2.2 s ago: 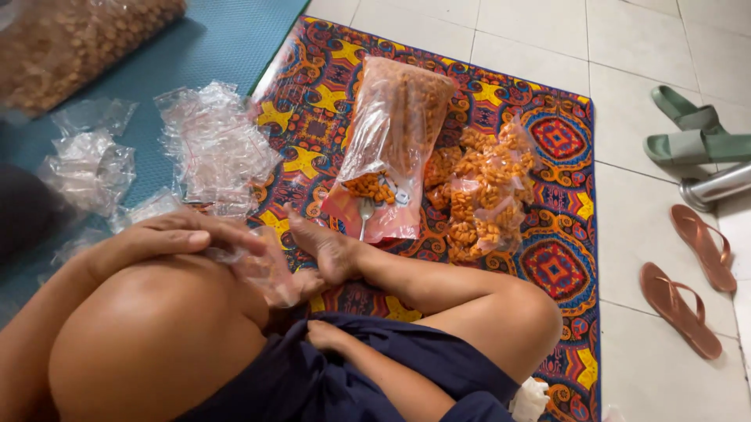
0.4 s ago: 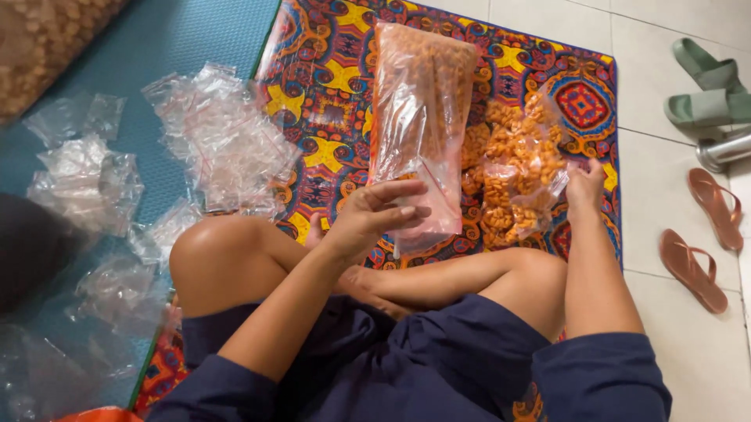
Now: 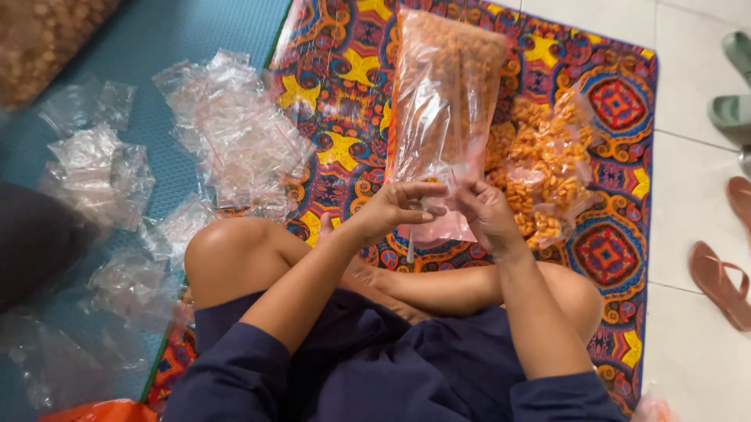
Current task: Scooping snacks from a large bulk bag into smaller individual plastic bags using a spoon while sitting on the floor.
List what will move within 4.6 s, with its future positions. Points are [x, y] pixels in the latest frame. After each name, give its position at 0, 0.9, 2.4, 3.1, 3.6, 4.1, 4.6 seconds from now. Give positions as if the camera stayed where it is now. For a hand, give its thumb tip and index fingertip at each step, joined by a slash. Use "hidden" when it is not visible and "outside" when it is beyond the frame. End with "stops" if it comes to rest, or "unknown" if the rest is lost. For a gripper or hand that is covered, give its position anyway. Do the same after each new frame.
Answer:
small clear zip bag: [444, 193] [421, 208] [416, 216] [421, 215] [429, 216] [424, 221] [428, 209]
small clear empty zip bag: hidden hidden [278, 206] [341, 169] [409, 211] [410, 222] [320, 205]
left hand: [433, 220]/[445, 192] [396, 207]/[400, 203] [266, 229]/[275, 199] [335, 160]/[338, 159] [410, 230]/[416, 190] [406, 209]/[410, 205] [322, 195]/[314, 178]
right hand: [464, 188]/[459, 178] [450, 203]/[447, 200] [411, 235]/[413, 219] [415, 230]/[417, 222] [429, 215]/[429, 210] [432, 223]/[434, 216] [437, 220]/[442, 216]

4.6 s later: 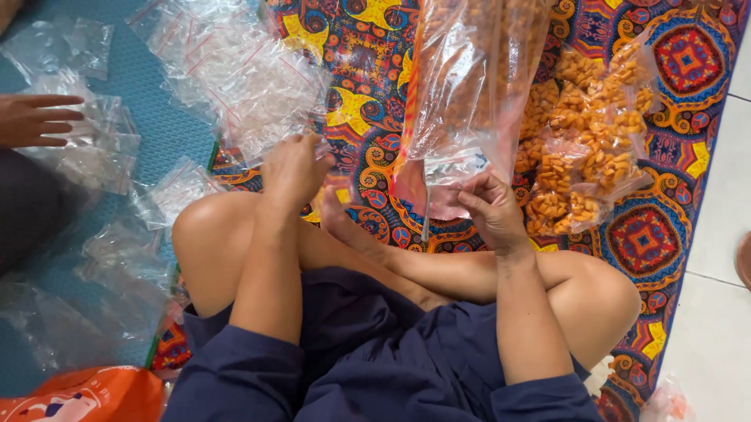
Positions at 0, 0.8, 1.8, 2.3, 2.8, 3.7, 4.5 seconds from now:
large bulk bag of orange snacks: [476, 80] [476, 80] [470, 77] [472, 49] [463, 52] stops
small clear zip bag: [451, 182] [434, 200] [427, 37] outside [456, 129] [440, 180] [443, 186]
small clear empty zip bag: [329, 170] [345, 152] stops
left hand: [329, 162]/[321, 142] [426, 202]/[425, 200] [424, 26]/[418, 25] outside [439, 147]/[449, 124] [443, 183]/[442, 173] [443, 184]/[442, 182]
right hand: [460, 195]/[466, 191] [445, 197]/[443, 180] [526, 49]/[541, 40] [524, 15]/[540, 15] [481, 118]/[473, 103] [444, 180]/[447, 167] [446, 189]/[451, 177]

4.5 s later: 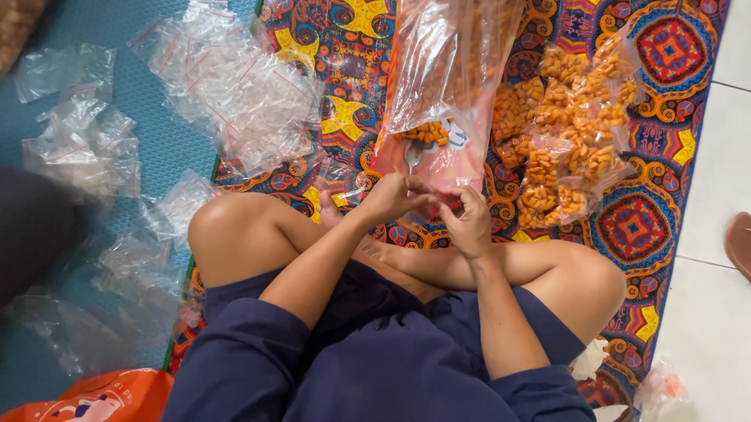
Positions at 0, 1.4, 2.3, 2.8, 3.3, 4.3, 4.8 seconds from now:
metal spoon: [411, 166] [411, 166] [411, 166] [411, 166] [411, 166] [410, 153] [413, 197]
small clear zip bag: [435, 202] [432, 204] [432, 195] [433, 192] [436, 183] [424, 180] [390, 153]
left hand: [435, 200]/[434, 198] [428, 207]/[423, 197] [434, 226]/[448, 177] [446, 227]/[447, 183] [447, 199]/[443, 160] [446, 205]/[442, 161] [415, 167]/[392, 131]
right hand: [439, 204]/[443, 192] [433, 206]/[432, 205] [430, 207]/[425, 208] [433, 199]/[431, 201] [452, 182]/[469, 155] [407, 201]/[416, 197] [408, 207]/[419, 199]

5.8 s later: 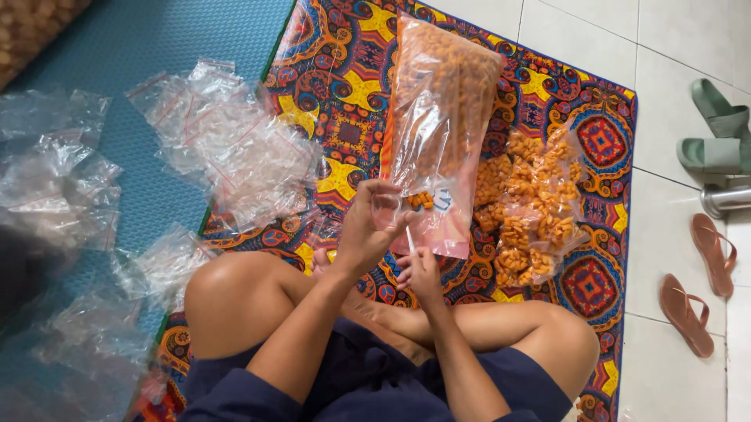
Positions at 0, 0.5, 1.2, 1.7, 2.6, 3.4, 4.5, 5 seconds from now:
metal spoon: [408, 237] hidden hidden hidden [444, 201] [451, 242] [444, 246] [452, 234]
small clear zip bag: [386, 211] [379, 202] [376, 201] [376, 205] [378, 206] [394, 226] stops
left hand: [413, 215]/[393, 189] [405, 205]/[385, 179] [402, 204]/[384, 179] [405, 209]/[384, 184] [401, 213]/[381, 189] [412, 245]/[407, 214] [403, 241]/[399, 214] [401, 246]/[399, 216]
right hand: [412, 256]/[410, 253] [434, 166]/[467, 134] [428, 215]/[431, 220] [463, 180]/[467, 177] [442, 217]/[439, 193] [467, 247]/[466, 242] [465, 241]/[461, 241] [483, 235]/[477, 235]

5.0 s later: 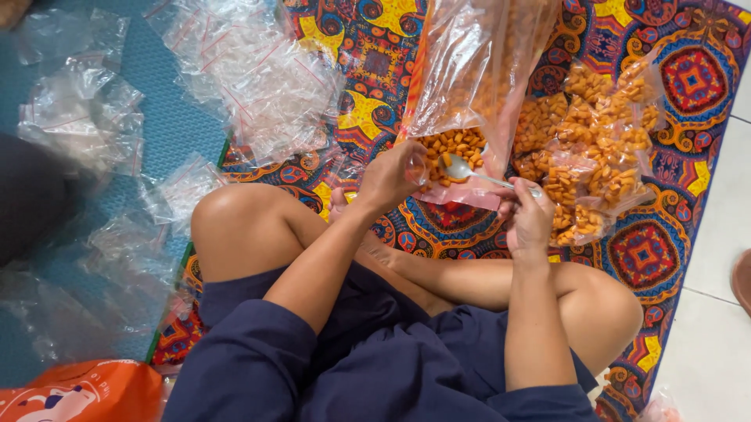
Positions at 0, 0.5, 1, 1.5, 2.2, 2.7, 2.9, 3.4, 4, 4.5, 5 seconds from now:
metal spoon: [483, 177] [491, 170] [461, 194] [462, 190] [481, 177] [476, 182] [466, 192] [449, 192] [479, 178] [475, 177] [455, 191]
right hand: [520, 180]/[514, 180] [525, 177]/[517, 176] [484, 192]/[483, 191] [487, 189]/[482, 189] [519, 183]/[512, 182] [503, 184]/[496, 186] [490, 191]/[484, 194] [470, 193]/[464, 193] [515, 186]/[508, 185] [499, 192]/[496, 185] [469, 192]/[464, 190]

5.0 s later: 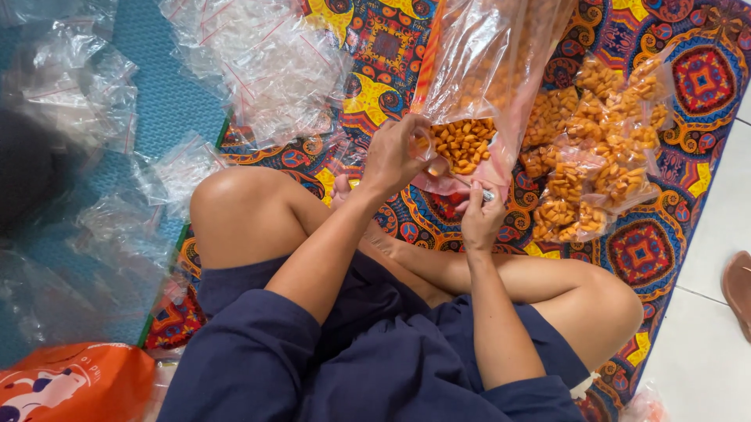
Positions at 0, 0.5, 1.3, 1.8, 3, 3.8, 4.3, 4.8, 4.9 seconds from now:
metal spoon: [462, 181] [452, 181] [493, 167] [463, 192] [498, 165] [459, 187] [455, 188] stops
right hand: [477, 182]/[471, 181] [468, 185]/[464, 185] [527, 183]/[518, 178] [488, 191]/[479, 190] [538, 181]/[528, 176] [477, 190]/[468, 190] stops

